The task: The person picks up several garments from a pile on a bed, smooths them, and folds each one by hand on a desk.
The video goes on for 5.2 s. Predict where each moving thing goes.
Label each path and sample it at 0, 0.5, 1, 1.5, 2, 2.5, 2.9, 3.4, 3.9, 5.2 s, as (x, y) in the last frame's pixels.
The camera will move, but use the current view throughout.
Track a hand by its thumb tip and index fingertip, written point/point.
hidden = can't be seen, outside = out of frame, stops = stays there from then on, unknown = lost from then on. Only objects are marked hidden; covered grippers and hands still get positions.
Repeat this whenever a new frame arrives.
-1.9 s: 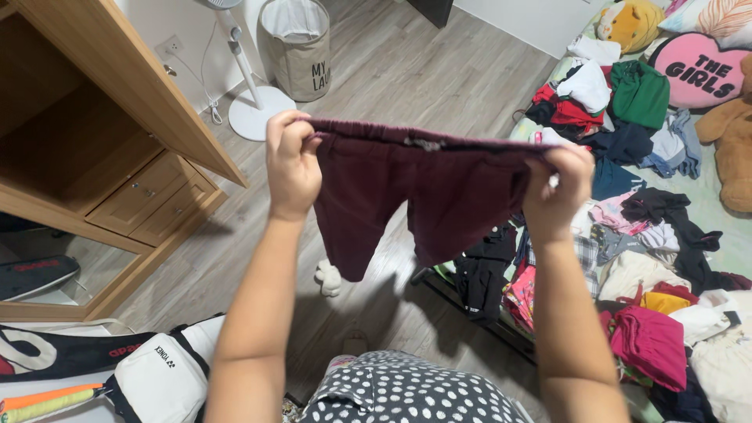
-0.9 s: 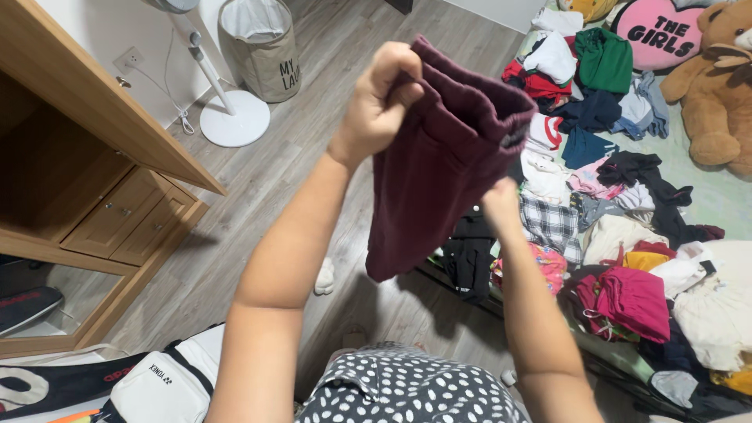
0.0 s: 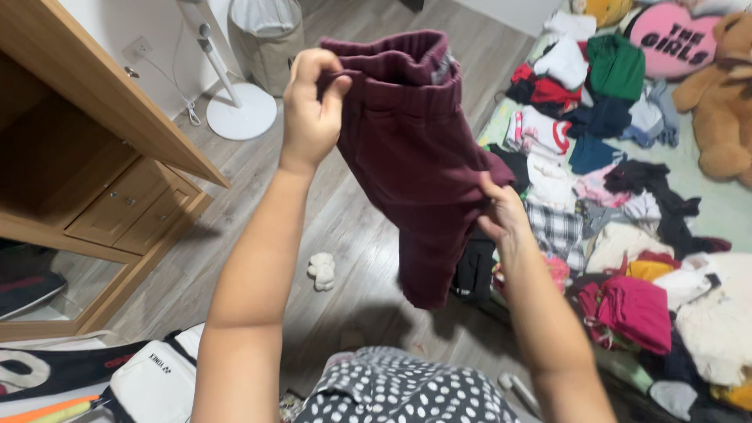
maroon pants: (417, 170) (423, 167) (457, 182) (507, 182) (508, 206) (493, 217) (531, 215) (534, 203) (502, 231) (442, 205)
left hand: (345, 77)/(332, 72) (375, 90)/(364, 87) (473, 120)/(453, 57) (444, 187)/(446, 153) (517, 175)/(522, 142) (465, 204)/(480, 168) (420, 237)/(423, 224) (372, 222)/(374, 207) (429, 183)/(443, 190) (453, 183)/(485, 197)
right hand: (489, 174)/(475, 165) (483, 219)/(490, 204) (491, 140)/(516, 101) (572, 156)/(606, 117) (559, 185)/(657, 117) (556, 180)/(571, 150) (587, 187)/(601, 159) (617, 205)/(639, 166) (553, 217)/(571, 167) (505, 238)/(510, 236)

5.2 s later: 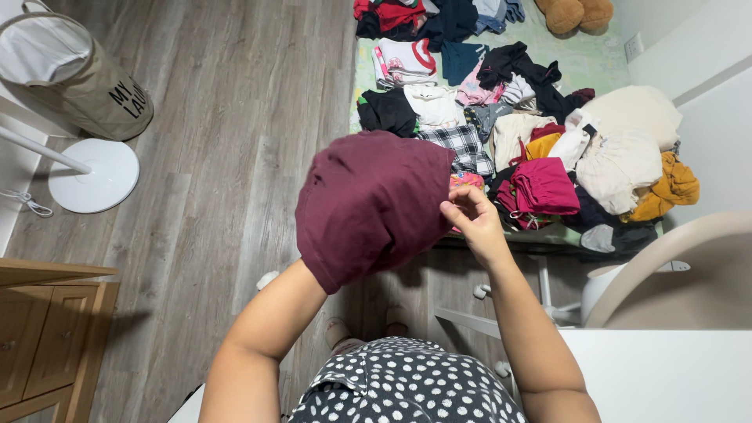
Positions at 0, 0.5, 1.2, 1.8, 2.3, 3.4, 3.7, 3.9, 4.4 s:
maroon pants: (374, 206) (384, 230) (427, 181) (507, 178) (686, 269) outside outside outside (654, 418)
left hand: (374, 185)/(411, 187) (378, 192)/(415, 198) (375, 161)/(374, 146) (482, 143)/(462, 57) (664, 212)/(705, 183) outside (606, 414)/outside (654, 422)/outside (558, 410)/(594, 413)
right hand: (445, 207)/(449, 202) (461, 180)/(459, 182) (495, 148)/(531, 100) (572, 191)/(616, 136) (707, 331)/(751, 331) outside outside outside outside

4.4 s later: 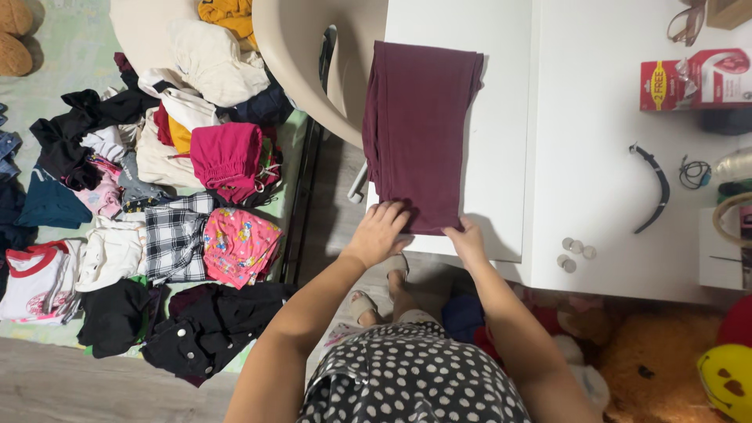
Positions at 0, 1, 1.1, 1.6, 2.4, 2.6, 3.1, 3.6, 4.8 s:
maroon pants: (421, 139) (432, 112) (430, 114) (430, 166) (425, 156) (421, 158) (411, 159) (416, 153) (414, 172)
left hand: (408, 241)/(409, 211) outside outside (411, 137)/(437, 110) (372, 226)/(388, 207) (367, 241)/(377, 216) (405, 198)/(399, 167) (407, 105)/(400, 80) (378, 144)/(393, 148)
right hand: (445, 228)/(450, 220) (389, 225)/(398, 207) (394, 202)/(399, 196) (453, 103)/(440, 107) (462, 134)/(475, 121) (456, 138)/(494, 113) (424, 100)/(439, 76) (436, 113)/(458, 92) (448, 150)/(442, 134)

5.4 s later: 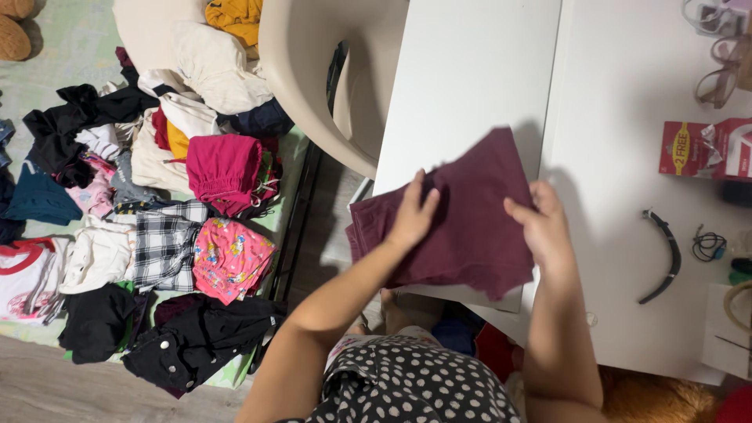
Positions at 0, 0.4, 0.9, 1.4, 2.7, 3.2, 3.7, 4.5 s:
maroon pants: (458, 223) (417, 223) (409, 228) (404, 238) (416, 225) (432, 211) (430, 209) (418, 253)
left hand: (436, 194)/(422, 172) (453, 194)/(434, 171) (381, 195)/(385, 194) (380, 207)/(354, 198) (410, 209)/(413, 181) (395, 182)/(380, 180) (383, 189)/(375, 176) (398, 252)/(389, 224)
right hand: (503, 201)/(511, 194) (461, 224)/(477, 212) (366, 239)/(372, 225) (392, 220)/(398, 189) (415, 239)/(442, 235) (475, 219)/(483, 220) (461, 226)/(470, 226) (441, 240)/(449, 207)

